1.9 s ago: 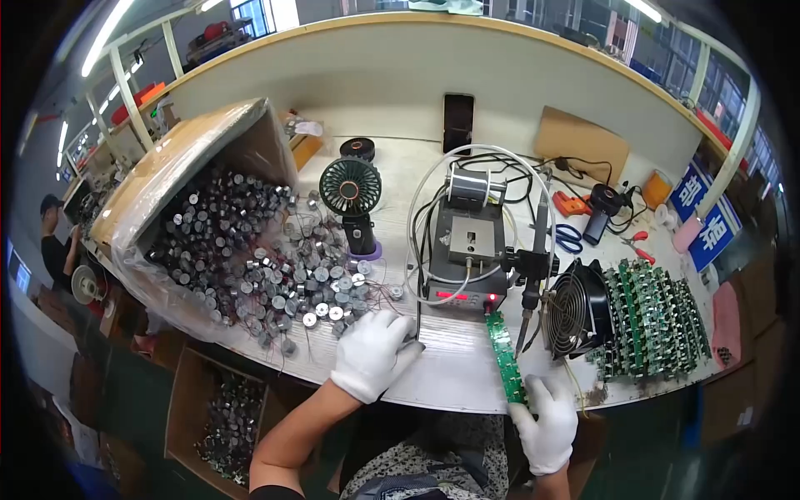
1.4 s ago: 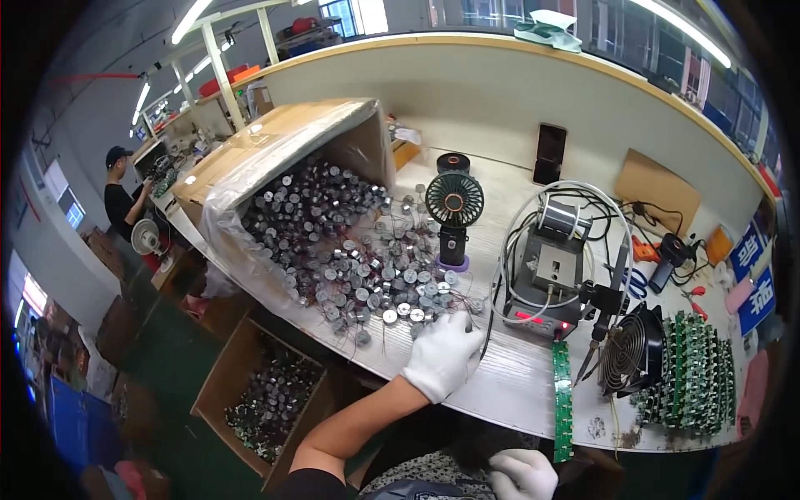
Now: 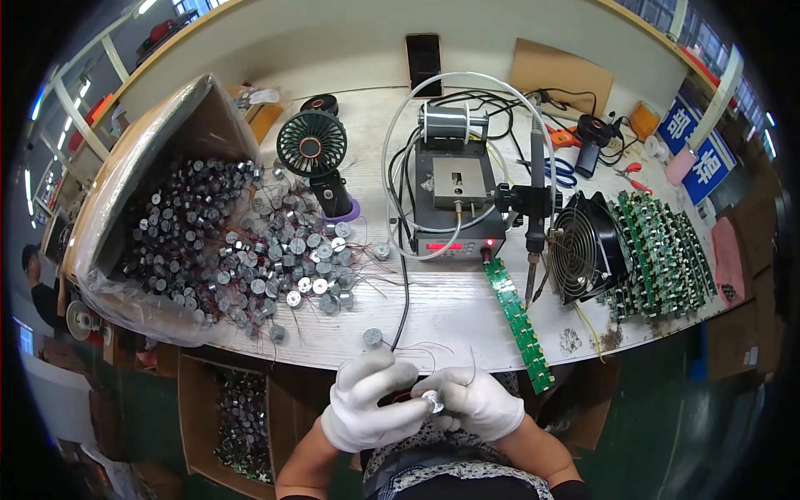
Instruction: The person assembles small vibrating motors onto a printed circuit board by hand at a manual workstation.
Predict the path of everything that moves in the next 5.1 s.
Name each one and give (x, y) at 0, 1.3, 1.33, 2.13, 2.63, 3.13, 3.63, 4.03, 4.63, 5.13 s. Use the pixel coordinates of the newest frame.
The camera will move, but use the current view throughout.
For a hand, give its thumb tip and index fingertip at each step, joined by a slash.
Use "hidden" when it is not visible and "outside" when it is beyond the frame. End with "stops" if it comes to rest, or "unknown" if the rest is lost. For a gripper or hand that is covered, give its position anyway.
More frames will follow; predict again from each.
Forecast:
long green circuit board strip: (519, 325) (519, 325) (519, 325) (519, 325) (513, 322) (521, 326) (503, 312) (509, 318) (520, 311) (522, 269)
small round silver motor with wires: (431, 401) (444, 332) (450, 330) hidden hidden (441, 320) (440, 320) (452, 328) (450, 321) (475, 334)
left hand: (416, 402)/(429, 399) (397, 353)/(393, 346) (405, 358)/(406, 345) (453, 380)/(457, 367) (437, 333)/(433, 328) (482, 353)/(474, 351) (485, 351)/(480, 348) (493, 359)/(484, 354) (492, 345)/(485, 345) (494, 332)/(490, 332)
right hand: (433, 390)/(413, 389) (452, 375)/(448, 364) (452, 375)/(448, 365) (469, 386)/(473, 373) (530, 383)/(546, 336) (516, 385)/(521, 364) (500, 379)/(507, 355) (503, 378)/(511, 354) (512, 368)/(530, 334) (512, 344)/(525, 310)

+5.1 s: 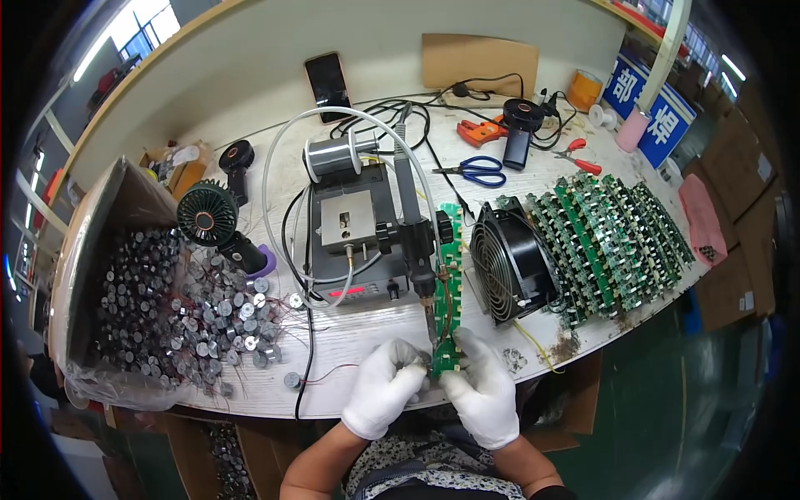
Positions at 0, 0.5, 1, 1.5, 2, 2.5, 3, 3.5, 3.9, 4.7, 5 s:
long green circuit board strip: (449, 290) (452, 276) (456, 271) (459, 269) (450, 274) (456, 269) (452, 272) (449, 273) (452, 271) (444, 287) (444, 291)
small round silver motor with wires: (402, 370) (430, 379) (431, 373) (432, 373) (429, 374) (431, 374) (430, 374) (427, 377) stops
left hand: (420, 366)/(418, 366) (423, 357)/(422, 356) (422, 347)/(419, 350) (422, 350)/(419, 349) (422, 350)/(417, 352) (423, 347)/(417, 355) (423, 352)/(418, 352) (421, 356)/(418, 354) stops
right hand: (445, 374)/(455, 336) (452, 364)/(466, 318) (450, 358)/(464, 311) (450, 360)/(466, 314) (447, 357)/(459, 315) (449, 360)/(463, 317) (448, 360)/(460, 318) (448, 365)/(459, 324) (448, 367)/(461, 322) (448, 361)/(455, 322) (448, 360)/(453, 324)

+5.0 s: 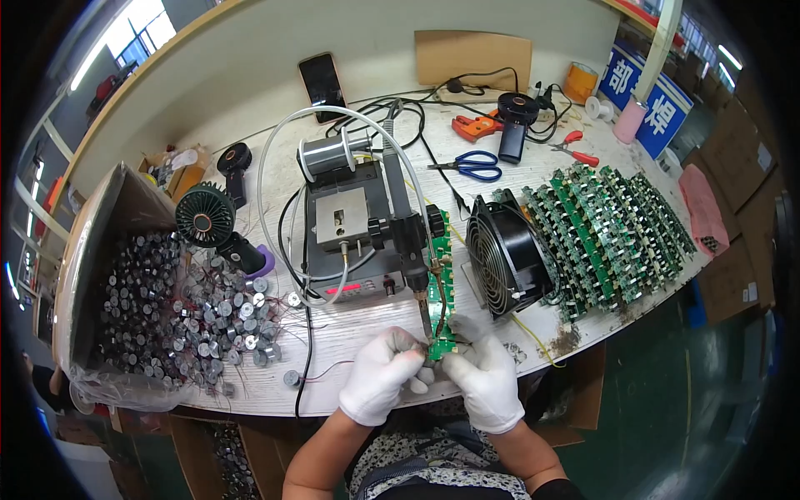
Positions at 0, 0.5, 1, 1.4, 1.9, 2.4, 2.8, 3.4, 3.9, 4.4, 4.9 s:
long green circuit board strip: (441, 286) (439, 290) (445, 298) (443, 311) (429, 316) (428, 315) (439, 311) stops
small round silver motor with wires: (425, 375) (424, 379) (386, 341) stops
small round silver motor with wires: (291, 377) (291, 377) (317, 379) (336, 379) (350, 364) (364, 347) stops
left hand: (419, 351)/(419, 354) (417, 355)/(421, 356) (302, 378)/(293, 365) (338, 376)/(329, 364) (386, 382)/(388, 365) (418, 381)/(419, 366) (412, 372)/(407, 363) (413, 367)/(407, 365) (414, 365)/(405, 361) (414, 370)/(413, 365) (413, 367)/(405, 366)
right hand: (446, 356)/(451, 320) (445, 356)/(449, 324) (448, 360)/(452, 330) (444, 376)/(438, 361) (438, 376)/(434, 366) (437, 377)/(437, 365) (444, 378)/(444, 357) (439, 379)/(439, 352) (437, 379)/(439, 353) (434, 380)/(435, 362) (436, 380)/(439, 351)

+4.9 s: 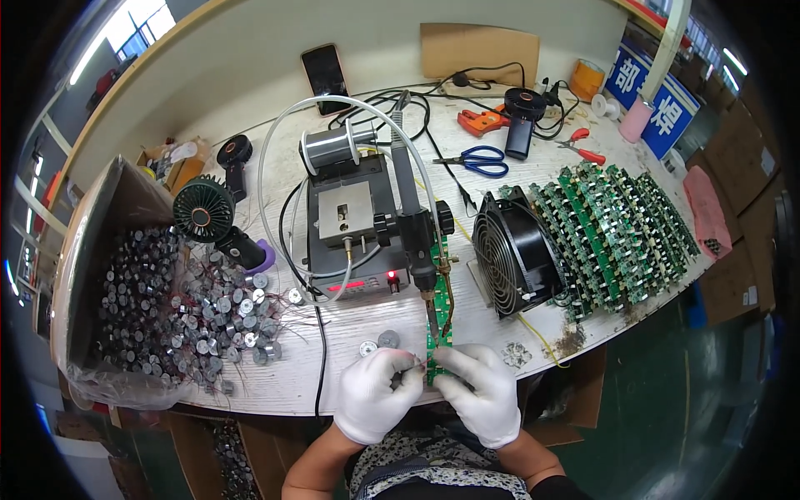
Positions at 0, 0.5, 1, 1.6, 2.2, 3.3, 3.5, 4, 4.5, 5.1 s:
long green circuit board strip: (440, 310) (442, 309) (451, 298) (450, 289) (456, 278) (452, 284) (452, 284) (446, 293) (445, 298) (449, 291)
left hand: (417, 367)/(409, 365) (421, 366)/(414, 362) (420, 358)/(418, 363) (419, 351)/(421, 357) (422, 345)/(419, 348) (422, 348)/(416, 350) stops
right hand: (441, 380)/(444, 350) (442, 383)/(445, 357) (448, 376)/(462, 335) (443, 367)/(458, 325) (445, 365)/(464, 321) (447, 367)/(460, 324) (443, 370)/(447, 331) (445, 369)/(455, 327) (445, 371)/(458, 327) (448, 369)/(462, 322)

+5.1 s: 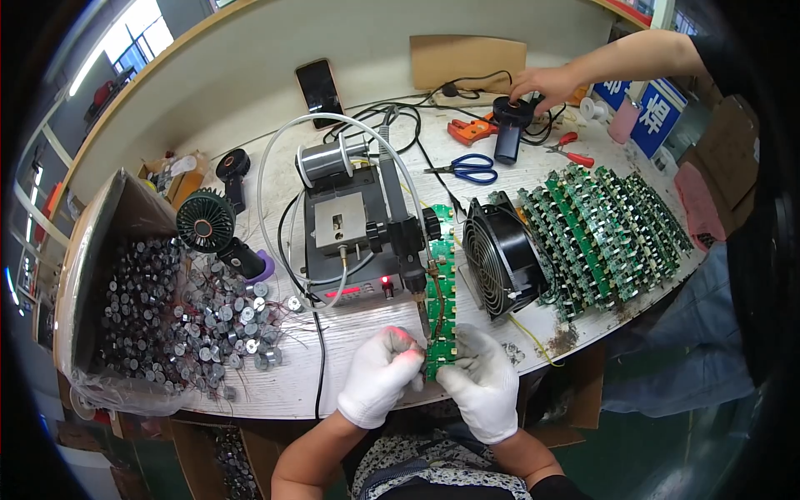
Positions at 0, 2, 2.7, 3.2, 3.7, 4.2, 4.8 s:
left hand: (418, 352)/(414, 353) (415, 361)/(420, 363) (403, 357)/(409, 357) (404, 346)/(406, 346) (400, 346)/(403, 345) (406, 355)/(409, 355) (350, 357)/(346, 336)
right hand: (442, 368)/(455, 324) (448, 362)/(459, 325) (439, 359)/(451, 320) (440, 354)/(450, 318) (437, 357)/(443, 324) (435, 358)/(444, 325) (458, 354)/(466, 322)

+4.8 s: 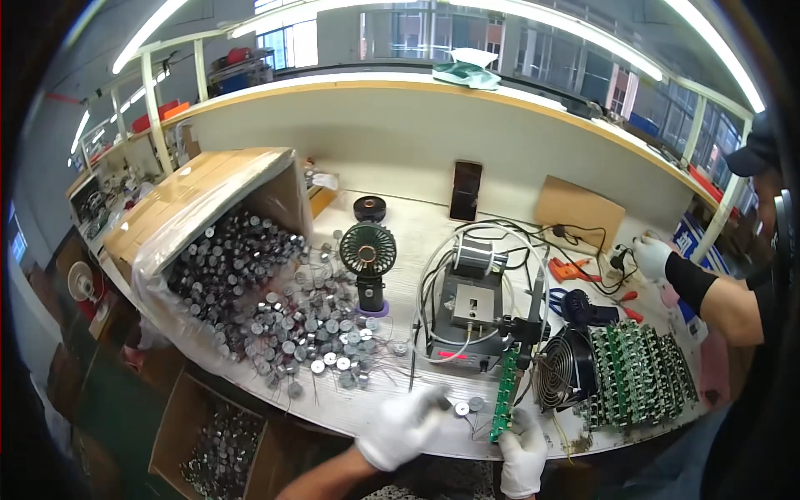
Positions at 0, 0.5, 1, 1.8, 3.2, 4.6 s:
long green circuit board strip: (506, 389) (503, 390) (496, 393) hidden (499, 383) (495, 402)
left hand: (438, 404)/(442, 387) (411, 361)/(408, 338) (442, 419)/(445, 401) (550, 458)/(568, 428) (404, 415)/(409, 397) (357, 409)/(364, 397)

